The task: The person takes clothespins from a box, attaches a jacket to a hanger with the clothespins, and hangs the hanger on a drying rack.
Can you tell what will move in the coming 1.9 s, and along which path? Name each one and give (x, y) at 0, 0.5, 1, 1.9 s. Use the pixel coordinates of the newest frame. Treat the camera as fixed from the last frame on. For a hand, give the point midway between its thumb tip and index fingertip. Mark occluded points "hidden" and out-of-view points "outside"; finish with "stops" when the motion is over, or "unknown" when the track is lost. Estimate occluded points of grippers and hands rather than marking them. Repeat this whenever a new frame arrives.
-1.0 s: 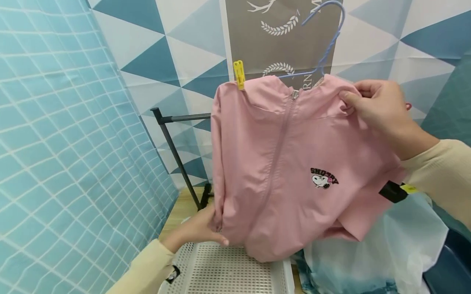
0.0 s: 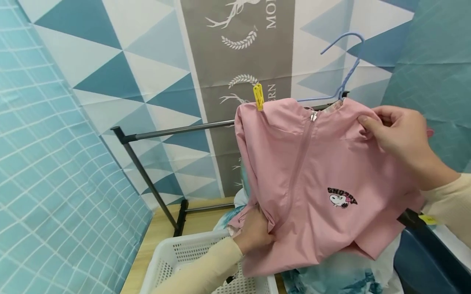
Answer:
pink jacket on blue hanger with yellow clothespin: (316, 181) (334, 162) (315, 166) (267, 193)
left hand: (270, 222) (270, 185) (244, 191) unknown
right hand: (358, 118) (394, 107) (360, 121) (289, 156)

